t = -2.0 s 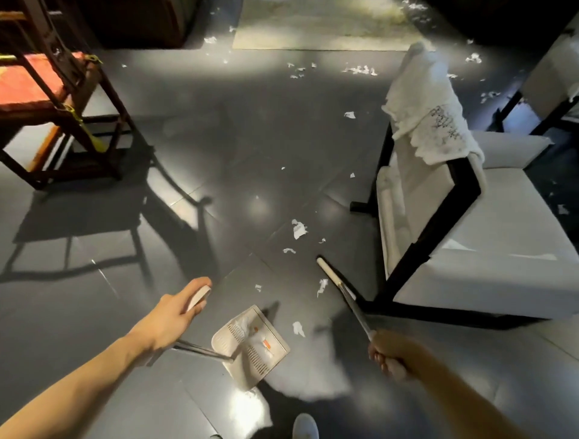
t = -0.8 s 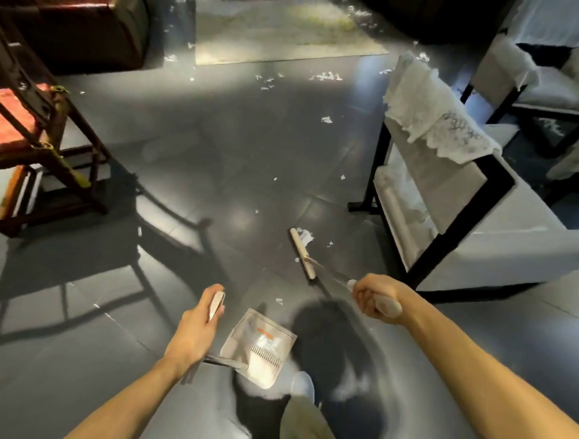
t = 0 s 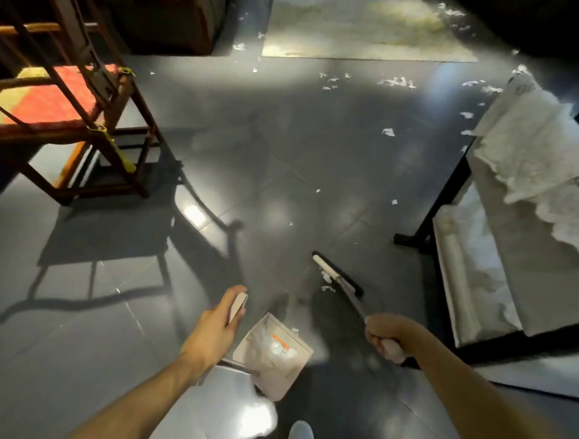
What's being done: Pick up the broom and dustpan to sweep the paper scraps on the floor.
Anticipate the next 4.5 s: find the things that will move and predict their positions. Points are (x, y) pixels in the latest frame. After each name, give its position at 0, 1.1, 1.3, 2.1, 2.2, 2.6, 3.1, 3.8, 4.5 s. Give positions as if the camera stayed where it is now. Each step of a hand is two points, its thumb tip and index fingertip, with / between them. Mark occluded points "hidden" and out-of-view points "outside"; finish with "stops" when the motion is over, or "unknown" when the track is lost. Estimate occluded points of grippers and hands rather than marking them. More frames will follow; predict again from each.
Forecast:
white broom with metal handle: (353, 300) (284, 285) (305, 222) (277, 167) (265, 165) (274, 157) (353, 186) (301, 206) (142, 259)
beige long-handled dustpan: (273, 356) (222, 306) (244, 249) (244, 176) (243, 174) (245, 177) (262, 183) (271, 201) (101, 262)
left hand: (243, 307)/(248, 293) (189, 264)/(193, 248) (209, 214)/(213, 201) (233, 140)/(236, 133) (231, 139)/(235, 133) (232, 144)/(235, 140) (245, 154)/(251, 147) (265, 163)/(269, 158) (76, 211)/(85, 201)
right hand: (376, 337)/(374, 343) (325, 323)/(325, 321) (330, 250)/(327, 249) (289, 188)/(285, 188) (279, 185)/(276, 181) (301, 171)/(295, 174) (358, 209)/(353, 207) (303, 231)/(299, 234) (148, 306)/(140, 301)

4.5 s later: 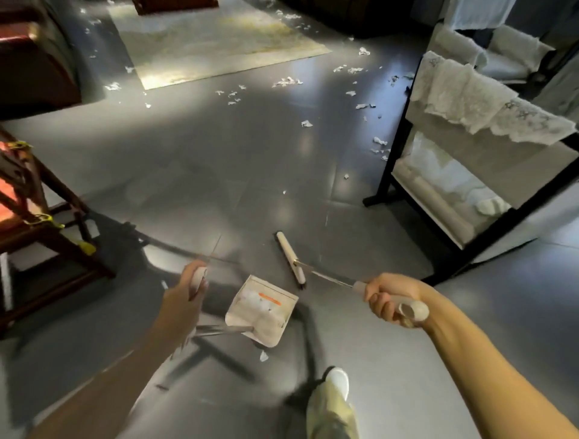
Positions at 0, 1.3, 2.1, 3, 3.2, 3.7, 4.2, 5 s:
white broom with metal handle: (324, 275) outside (285, 239) (288, 142) (291, 126) (285, 115) (283, 112) (305, 89)
beige long-handled dustpan: (261, 310) outside (230, 263) (243, 142) (251, 130) (251, 109) (250, 116) (277, 89)
left hand: (206, 280)/(205, 267) outside/(122, 417) (186, 234)/(187, 223) (224, 124)/(225, 116) (229, 112)/(230, 106) (234, 94)/(236, 88) (245, 96)/(247, 94) (271, 75)/(274, 72)
right hand: (365, 303)/(359, 302) outside (322, 284)/(310, 275) (307, 162)/(302, 166) (308, 145)/(304, 145) (298, 127)/(299, 126) (291, 122)/(295, 124) (313, 100)/(317, 101)

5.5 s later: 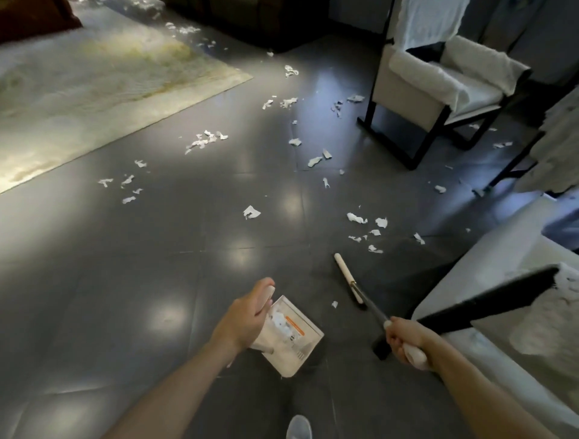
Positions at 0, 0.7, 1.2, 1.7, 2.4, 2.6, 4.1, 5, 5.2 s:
white broom with metal handle: (369, 304) (323, 266) (401, 180) (452, 182) (401, 162) (403, 150) (328, 71) (306, 10) outside
beige long-handled dustpan: (288, 335) (291, 281) (336, 198) (368, 171) (377, 160) (372, 159) (310, 85) outside outside
bunch of white paper scraps: (367, 231) (367, 231) (367, 231) (367, 231) (343, 230) (337, 227) (300, 161) (278, 81) (282, 67)
left hand: (270, 299)/(273, 287) (282, 239)/(288, 230) (327, 174)/(332, 166) (356, 146)/(359, 141) (375, 137)/(380, 127) (363, 135)/(365, 128) (289, 71)/(290, 59) outside outside
right hand: (389, 334)/(384, 330) (363, 295)/(354, 291) (414, 204)/(413, 193) (459, 195)/(459, 196) (421, 171)/(414, 176) (427, 159)/(418, 164) (349, 89)/(342, 80) (316, 21)/(316, 21) (309, 10)/(309, 11)

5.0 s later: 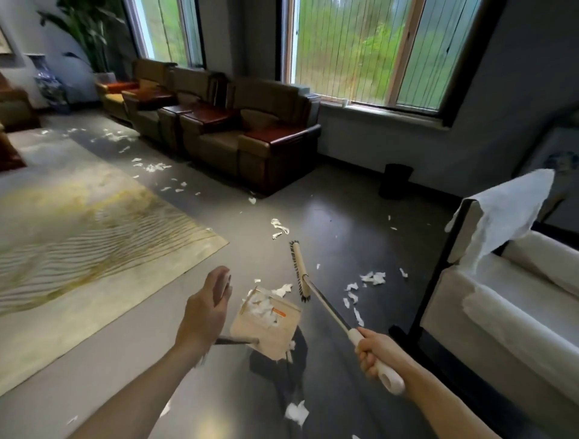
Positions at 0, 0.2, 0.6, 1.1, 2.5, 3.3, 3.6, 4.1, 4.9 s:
white broom with metal handle: (326, 304) (313, 251) (317, 194) (324, 154) (384, 112) (401, 111) (403, 110) (398, 112) (400, 115)
beige long-handled dustpan: (265, 321) (263, 247) (285, 185) (300, 147) (373, 98) (394, 103) (394, 101) (389, 99) (393, 109)
bunch of white paper scraps: (262, 309) (267, 270) (291, 231) (315, 200) hidden (406, 152) (406, 153) (397, 154) (400, 164)
left hand: (232, 285)/(229, 268) (236, 218)/(236, 207) (269, 162)/(269, 157) (293, 128)/(295, 123) (378, 91)/(384, 86) (385, 110)/(393, 104) (387, 105)/(395, 102) (383, 108)/(391, 110) (383, 122)/(382, 124)
right hand: (359, 356)/(351, 328) (329, 290)/(325, 274) (323, 213)/(324, 206) (327, 164)/(329, 163) (377, 118)/(383, 117) (398, 117)/(400, 115) (399, 117)/(401, 114) (396, 116)/(398, 117) (396, 119)/(399, 119)

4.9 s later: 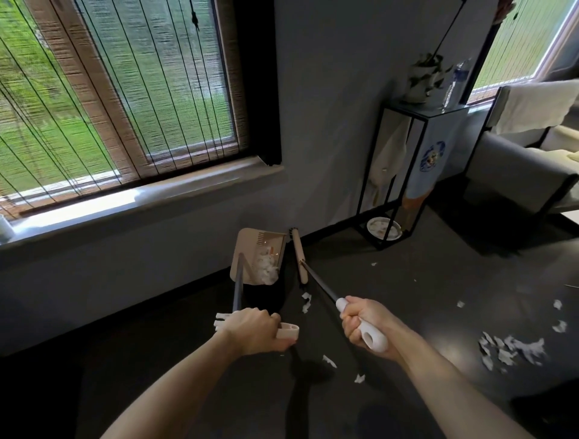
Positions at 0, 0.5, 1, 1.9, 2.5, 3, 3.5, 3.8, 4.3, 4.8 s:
white broom with metal handle: (321, 283) (318, 290) (325, 294) (327, 296) (324, 301) (325, 300) (341, 430) outside hidden hidden
beige long-handled dustpan: (257, 257) (243, 237) (252, 253) (242, 252) (259, 268) (229, 306) outside outside hidden hidden
bunch of white paper scraps: (267, 268) (255, 247) (260, 271) (256, 284) (256, 284) (256, 284) (256, 284) (256, 284) hidden hidden
left hand: (292, 339)/(271, 325) (280, 339)/(255, 323) (288, 367)/(267, 344) (284, 389)/(263, 371) (293, 400)/(272, 380) (215, 192)/(202, 187) (259, 393)/(276, 354) outside unknown
right hand: (340, 314)/(336, 300) (339, 320)/(335, 303) (345, 324)/(340, 304) (342, 323)/(337, 303) (340, 328)/(336, 314) (344, 329)/(345, 319) outside outside unknown

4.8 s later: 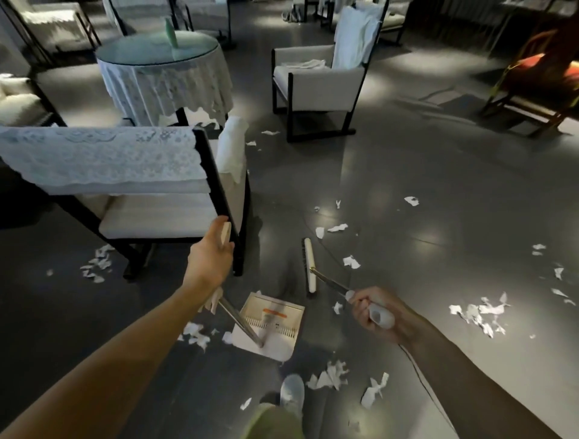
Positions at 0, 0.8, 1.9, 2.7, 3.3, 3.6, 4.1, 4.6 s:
white broom with metal handle: (331, 283) (371, 117) (315, 57) (280, 67) (281, 75) (280, 68) (265, 59) (245, 63)
beige long-handled dustpan: (268, 326) (343, 143) (315, 75) (278, 66) (278, 69) (282, 69) (279, 69) (257, 64)
triangular white paper scrap: (252, 143) (252, 143) (252, 143) (252, 143) (258, 114) (272, 103) (268, 65) hidden
left hand: (227, 240)/(224, 215) (319, 107)/(318, 92) (295, 64)/(288, 58) (269, 64)/(262, 60) (267, 68)/(260, 63) (269, 67)/(263, 61) (264, 68)/(256, 62) (238, 60)/(231, 53)
right hand: (348, 303)/(355, 296) (383, 128)/(387, 119) (323, 60)/(323, 58) (293, 68)/(287, 71) (296, 75)/(288, 79) (296, 67)/(291, 71) (278, 61)/(276, 64) (260, 67)/(258, 68)

